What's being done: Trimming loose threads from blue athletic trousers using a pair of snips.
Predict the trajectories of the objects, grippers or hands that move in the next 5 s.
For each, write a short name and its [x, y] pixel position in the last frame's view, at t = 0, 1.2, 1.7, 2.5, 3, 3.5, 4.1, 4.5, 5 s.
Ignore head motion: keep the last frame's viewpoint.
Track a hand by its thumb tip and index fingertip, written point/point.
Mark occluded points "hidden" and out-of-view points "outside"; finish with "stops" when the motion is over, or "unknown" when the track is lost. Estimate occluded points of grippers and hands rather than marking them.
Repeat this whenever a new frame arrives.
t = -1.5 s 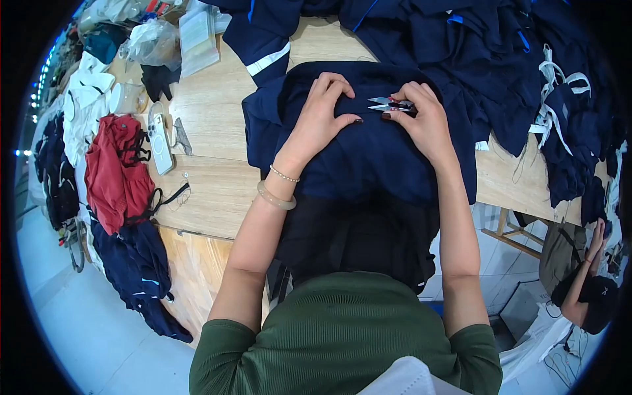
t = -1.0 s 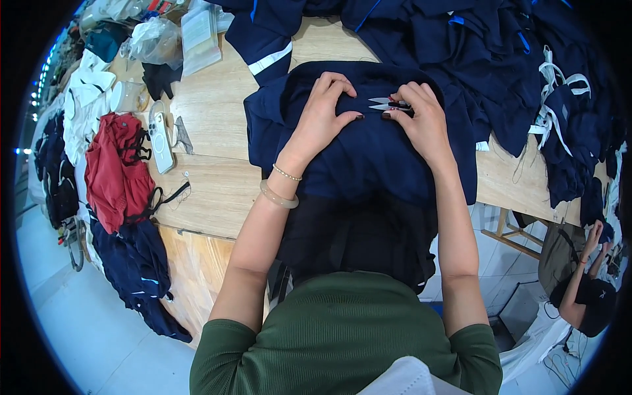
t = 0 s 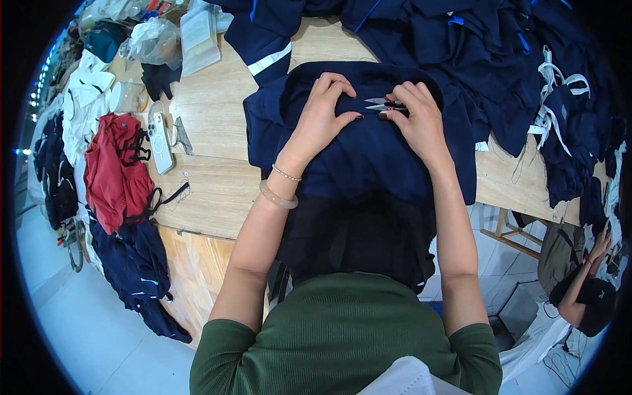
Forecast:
red-handled thread snips: [388, 105] [378, 102] [410, 82] [390, 103] [386, 101] [398, 93] [391, 107] stops
right hand: [386, 113]/[394, 103] [378, 110]/[388, 98] [403, 86]/[412, 81] [389, 109]/[396, 102] [384, 105]/[392, 99] [396, 99]/[402, 93] [390, 113]/[399, 106] stops

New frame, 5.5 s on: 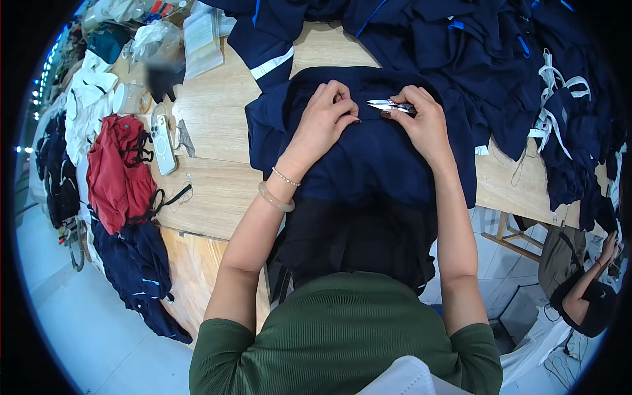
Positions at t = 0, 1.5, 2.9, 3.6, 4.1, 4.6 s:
red-handled thread snips: [391, 106] [386, 108] [407, 94] [393, 98] [388, 97] [396, 100]
left hand: [355, 119]/[353, 110] [353, 100]/[352, 97] [357, 93]/[359, 90] [359, 87]/[361, 86] stops
right hand: [389, 111]/[398, 104] [387, 114]/[396, 108] [400, 98]/[406, 96] [396, 104]/[402, 95] stops

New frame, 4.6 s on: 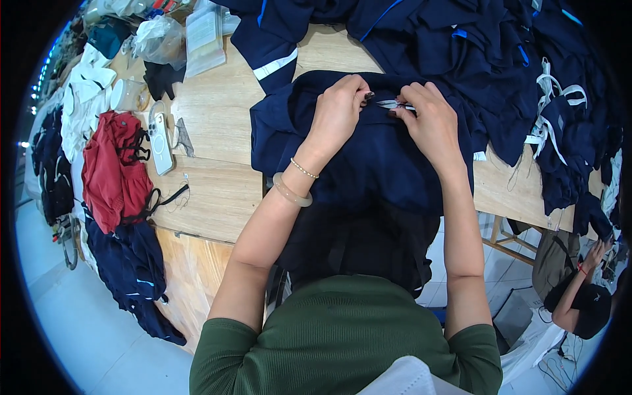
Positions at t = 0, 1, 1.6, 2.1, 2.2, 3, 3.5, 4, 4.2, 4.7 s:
red-handled thread snips: [397, 105] [395, 104] [394, 102] [393, 101] [394, 101] [395, 91] [406, 91] [394, 101] stops
left hand: [365, 91]/[362, 93] [361, 107]/[359, 103] [361, 119]/[358, 113] [360, 120]/[357, 113] [360, 119]/[357, 113] [357, 107]/[358, 95] [364, 98]/[361, 91] [358, 94]/[358, 92] stops
right hand: [397, 110]/[405, 102] [396, 110]/[403, 101] [395, 108]/[401, 100] [395, 107]/[401, 98] [395, 108]/[401, 98] [390, 97]/[397, 92] [399, 97]/[404, 92] [394, 107]/[402, 101] stops

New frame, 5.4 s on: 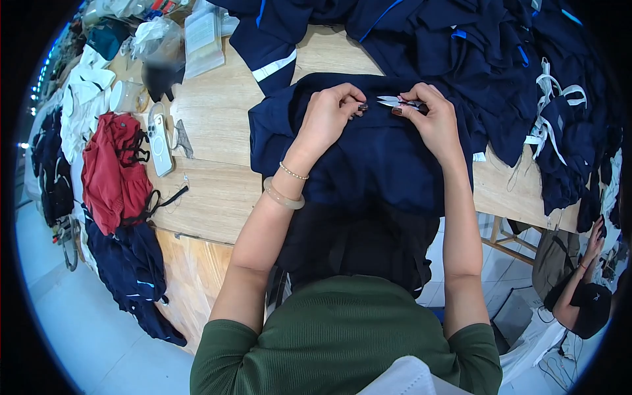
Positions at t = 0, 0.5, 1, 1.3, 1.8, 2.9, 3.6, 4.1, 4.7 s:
red-handled thread snips: [401, 103] [395, 107] [396, 105] [395, 106] [393, 106] [385, 108] [391, 111] [390, 111] [401, 106]
left hand: [357, 103]/[359, 102] [357, 99]/[362, 101] [353, 95]/[355, 98] [355, 96]/[356, 99] [356, 96]/[357, 99] [351, 97]/[354, 99] [329, 79]/[336, 81] [363, 123]/[364, 106] [348, 92]/[349, 92]
right hand: [401, 108]/[408, 100] [393, 112]/[403, 105] [394, 110]/[403, 103] [394, 111]/[402, 103] [393, 110]/[400, 103] [385, 114]/[394, 107] [390, 118]/[399, 109] [390, 119]/[399, 107] [399, 113]/[409, 104]

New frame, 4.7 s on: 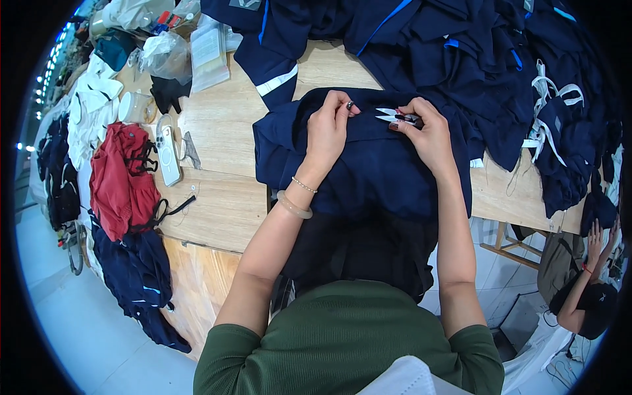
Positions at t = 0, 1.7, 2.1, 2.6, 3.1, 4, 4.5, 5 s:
red-handled thread snips: [399, 117] [388, 112] [398, 105] [402, 110] [409, 116] [427, 126] [419, 121] [429, 103]
left hand: [348, 104]/[349, 104] [347, 110]/[349, 108] [368, 124]/[368, 114] [336, 114]/[343, 116] [358, 138]/[370, 133] [357, 121]/[372, 119] stops
right hand: [397, 123]/[407, 114] [386, 119]/[394, 111] [390, 111]/[401, 105] [397, 116]/[405, 110] [389, 120]/[389, 123] [421, 136]/[436, 118] [413, 133]/[427, 111] [419, 114]/[429, 101]

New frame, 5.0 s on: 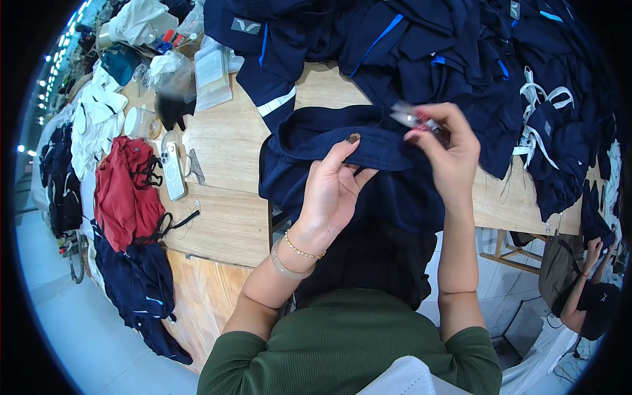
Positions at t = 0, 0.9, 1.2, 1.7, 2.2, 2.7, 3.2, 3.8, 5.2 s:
red-handled thread snips: [417, 120] [486, 131] [449, 128] [472, 135] [468, 122] [466, 123] [448, 120] [450, 123] [421, 151]
left hand: [348, 137]/[363, 138] [251, 198]/[253, 199] [282, 125]/[268, 124] [244, 137]/[253, 129] [240, 136]/[249, 135] [354, 125]/[356, 118] [397, 143]/[395, 123] [371, 130]/[371, 125] [394, 146]/[393, 141]
right hand: [408, 131]/[417, 118] [470, 128]/[465, 128] [433, 123]/[445, 133] [468, 121]/[469, 124] [456, 121]/[452, 119] [453, 116]/[446, 115] [431, 119]/[425, 117] [433, 121]/[426, 119] [426, 149]/[417, 157]

